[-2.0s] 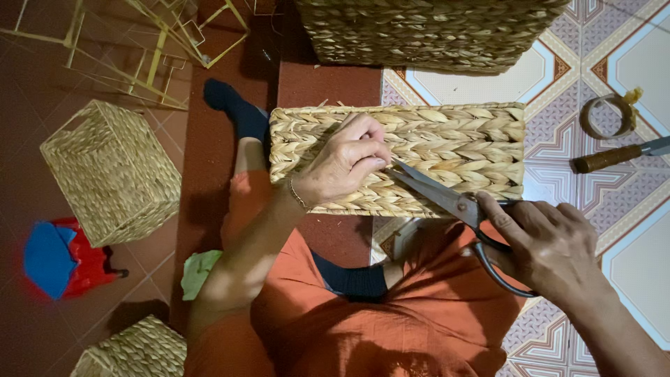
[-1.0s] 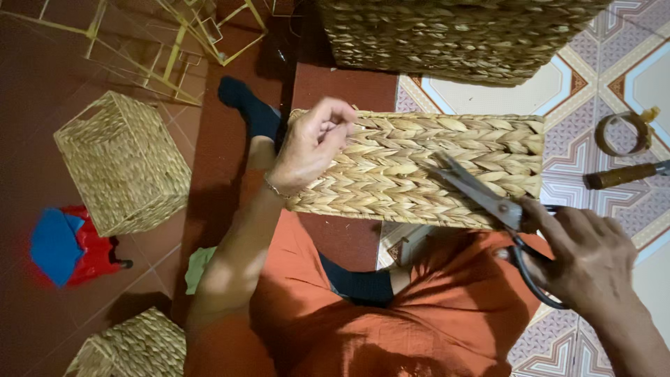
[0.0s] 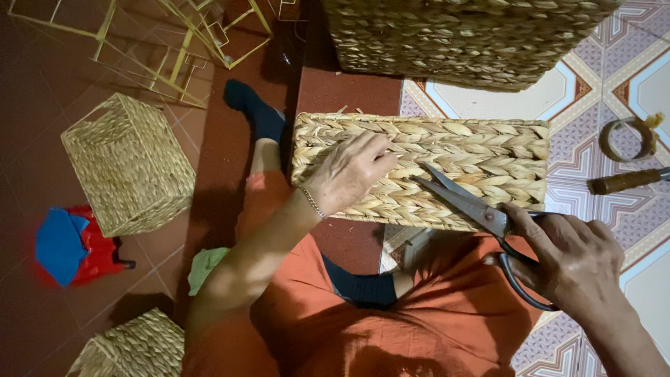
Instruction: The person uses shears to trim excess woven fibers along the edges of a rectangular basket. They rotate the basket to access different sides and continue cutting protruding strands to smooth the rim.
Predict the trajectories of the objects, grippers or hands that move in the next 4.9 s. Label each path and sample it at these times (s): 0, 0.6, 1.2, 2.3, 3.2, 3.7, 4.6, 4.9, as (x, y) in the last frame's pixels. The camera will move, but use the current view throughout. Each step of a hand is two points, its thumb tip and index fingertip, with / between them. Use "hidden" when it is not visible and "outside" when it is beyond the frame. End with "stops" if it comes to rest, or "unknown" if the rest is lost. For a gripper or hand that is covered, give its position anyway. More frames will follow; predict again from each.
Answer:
rectangular woven basket with handle cutouts: (420, 173) (417, 173) (421, 171) (412, 161) (431, 158) (425, 152) (409, 149) (408, 148)
large black-handled shears: (490, 218) (486, 218) (488, 217) (574, 261) (585, 283) (530, 261) (461, 244) (454, 236)
left hand: (377, 159)/(387, 159) (382, 160)/(382, 158) (362, 142)/(361, 145) (374, 160)/(377, 160) (450, 190)/(484, 176) (375, 188)/(420, 157) (350, 176)/(366, 153) (346, 174)/(366, 153)
right hand: (502, 254)/(509, 201) (500, 251)/(506, 205) (500, 249)/(506, 204) (548, 289)/(589, 259) (558, 305)/(599, 274) (510, 298)/(549, 249) (444, 276)/(480, 228) (440, 265)/(478, 220)

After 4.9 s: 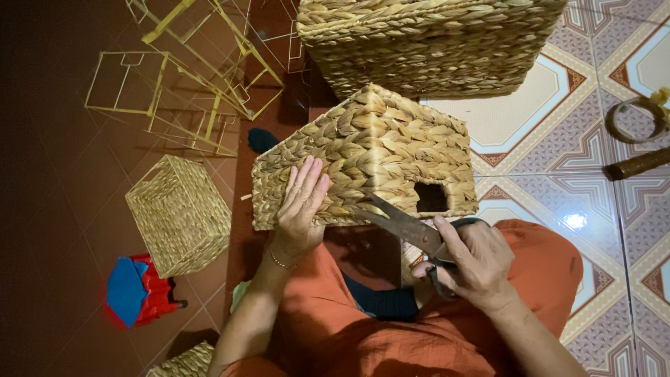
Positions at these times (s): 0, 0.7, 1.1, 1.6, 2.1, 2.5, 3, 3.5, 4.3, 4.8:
rectangular woven basket with handle cutouts: (366, 162) (360, 159) (349, 156) (347, 158) (360, 170) (348, 157) (328, 159) (331, 191) (334, 214) (336, 214)
large black-handled shears: (421, 236) (455, 229) (494, 183) (480, 177) (500, 183) (495, 185) (478, 212) (505, 210) (484, 217) (489, 220)
left hand: (319, 195)/(328, 174) (306, 203)/(321, 171) (306, 205)/(285, 172) (287, 203)/(266, 163) (284, 205)/(265, 180) (284, 203)/(256, 167) (266, 191)/(262, 178) (269, 196)/(266, 180) (277, 214)/(275, 194) (278, 213)/(275, 191)
right hand: (415, 265)/(437, 217) (436, 248)/(452, 209) (483, 188)/(486, 171) (451, 196)/(463, 172) (456, 213)/(477, 178) (443, 212)/(469, 176) (473, 245)/(487, 200) (486, 246)/(517, 198) (477, 254)/(499, 200) (483, 251)/(503, 202)

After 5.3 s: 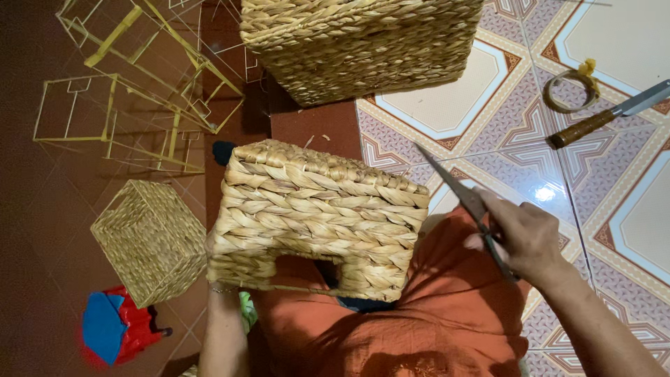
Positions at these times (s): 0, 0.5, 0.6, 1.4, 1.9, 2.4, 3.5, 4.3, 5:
rectangular woven basket with handle cutouts: (318, 220) (334, 218) (343, 212) (353, 193) (359, 162) (352, 157) (359, 179) (355, 182) (366, 154)
large black-handled shears: (472, 205) (467, 188) (468, 175) (477, 166) (482, 149) (493, 142) (480, 176) (489, 158) (513, 148)
left hand: (255, 226)/(251, 199) (249, 228)/(242, 194) (254, 225)/(246, 188) (278, 211)/(252, 175) (275, 186)/(255, 155) (250, 187)/(253, 154) (301, 144)/(303, 137) (268, 218)/(268, 206) (272, 191)/(246, 169)
right hand: (464, 239)/(480, 190) (461, 213)/(462, 178) (455, 205)/(460, 172) (453, 192)/(465, 165) (460, 164)/(468, 144) (466, 162)/(479, 141) (468, 183)/(468, 184) (475, 170)/(480, 157) (487, 178)/(502, 147)

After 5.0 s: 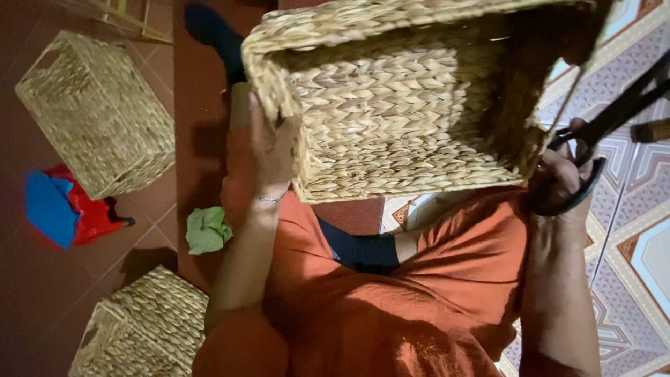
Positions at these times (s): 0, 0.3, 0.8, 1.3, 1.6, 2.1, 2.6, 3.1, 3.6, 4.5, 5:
rectangular woven basket with handle cutouts: (419, 99) (394, 97) (396, 103) (413, 104) (420, 99) (420, 102) (415, 101) (415, 100) (413, 106) (416, 93) (424, 91)
large black-handled shears: (591, 131) (577, 123) (569, 141) (579, 153) (552, 236) (409, 175) (404, 168) (406, 167) (382, 184) (374, 172) (342, 185)
left hand: (292, 121)/(262, 85) (280, 119)/(249, 83) (291, 147)/(237, 117) (292, 149)/(279, 126) (290, 145)/(282, 123) (297, 153)/(289, 134) (295, 154)/(288, 135) (297, 153)/(287, 131) (298, 167)/(290, 146) (296, 146)/(284, 122) (305, 159)/(289, 126)
right hand: (546, 159)/(576, 127) (529, 152)/(557, 122) (515, 162)/(548, 139) (532, 168)/(564, 147) (531, 211)/(555, 187) (436, 214)/(429, 173) (425, 204)/(415, 167) (423, 201)/(414, 163) (423, 223)/(435, 210) (409, 205)/(414, 193) (355, 189)/(355, 220)

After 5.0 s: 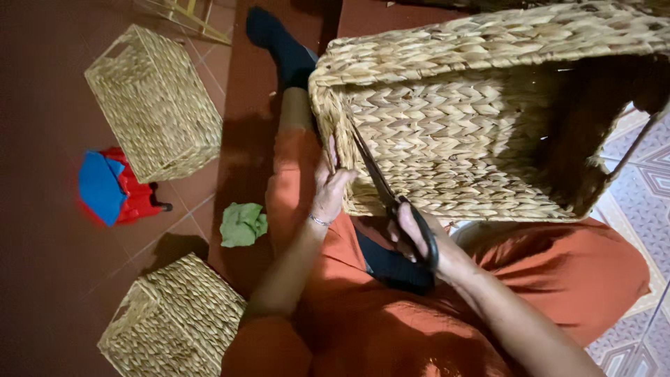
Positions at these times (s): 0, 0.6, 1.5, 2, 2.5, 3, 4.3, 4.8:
rectangular woven basket with handle cutouts: (482, 115) (477, 111) (484, 106) (487, 109) (485, 109) (471, 102) (451, 134) (449, 133)
large black-handled shears: (389, 201) (375, 195) (368, 172) (366, 164) (376, 169) (426, 179) (407, 225) (407, 224)
left hand: (350, 170)/(337, 135) (350, 171)/(336, 132) (353, 169)/(344, 133) (350, 166)/(343, 128) (349, 170)/(342, 126) (346, 147)/(343, 110) (352, 142)/(352, 150) (340, 147)/(344, 140)
right hand: (404, 207)/(397, 237) (391, 201)/(379, 234) (373, 190)/(362, 188) (367, 173)/(357, 174) (373, 177)/(370, 189) (439, 186)/(415, 214) (399, 248)/(403, 226) (398, 247)/(405, 217)

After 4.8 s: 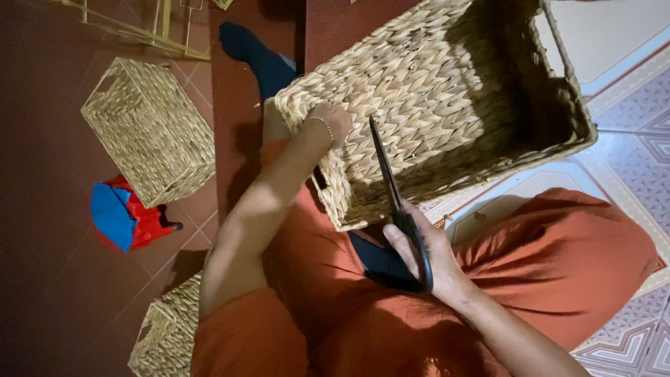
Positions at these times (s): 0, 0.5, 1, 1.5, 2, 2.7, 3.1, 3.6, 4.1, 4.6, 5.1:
rectangular woven basket with handle cutouts: (440, 110) (440, 112) (458, 118) (462, 117) (464, 117) (464, 117) (464, 117) (467, 117) (468, 117) (467, 117) (446, 120)
large black-handled shears: (398, 207) (404, 209) (395, 228) (382, 212) (374, 205) (368, 206) (367, 200) (366, 209) (362, 199) (375, 200) (415, 200)
left hand: (332, 139)/(335, 131) (325, 86)/(318, 66) (333, 126)/(335, 95) (336, 117)/(340, 97) (337, 118)/(341, 98) (337, 117)/(341, 98) (336, 116)/(340, 98) (340, 116)/(343, 97) (335, 113)/(340, 97) (331, 100)/(339, 91) (308, 66)/(331, 87)
right hand: (390, 232)/(396, 200) (397, 237)/(401, 212) (398, 257)/(394, 223) (386, 225)/(386, 240) (375, 215)/(366, 205) (364, 220)/(366, 199) (364, 215)/(367, 196) (361, 224)/(363, 203) (354, 210)/(357, 196) (373, 212)/(376, 219) (411, 218)/(411, 222)

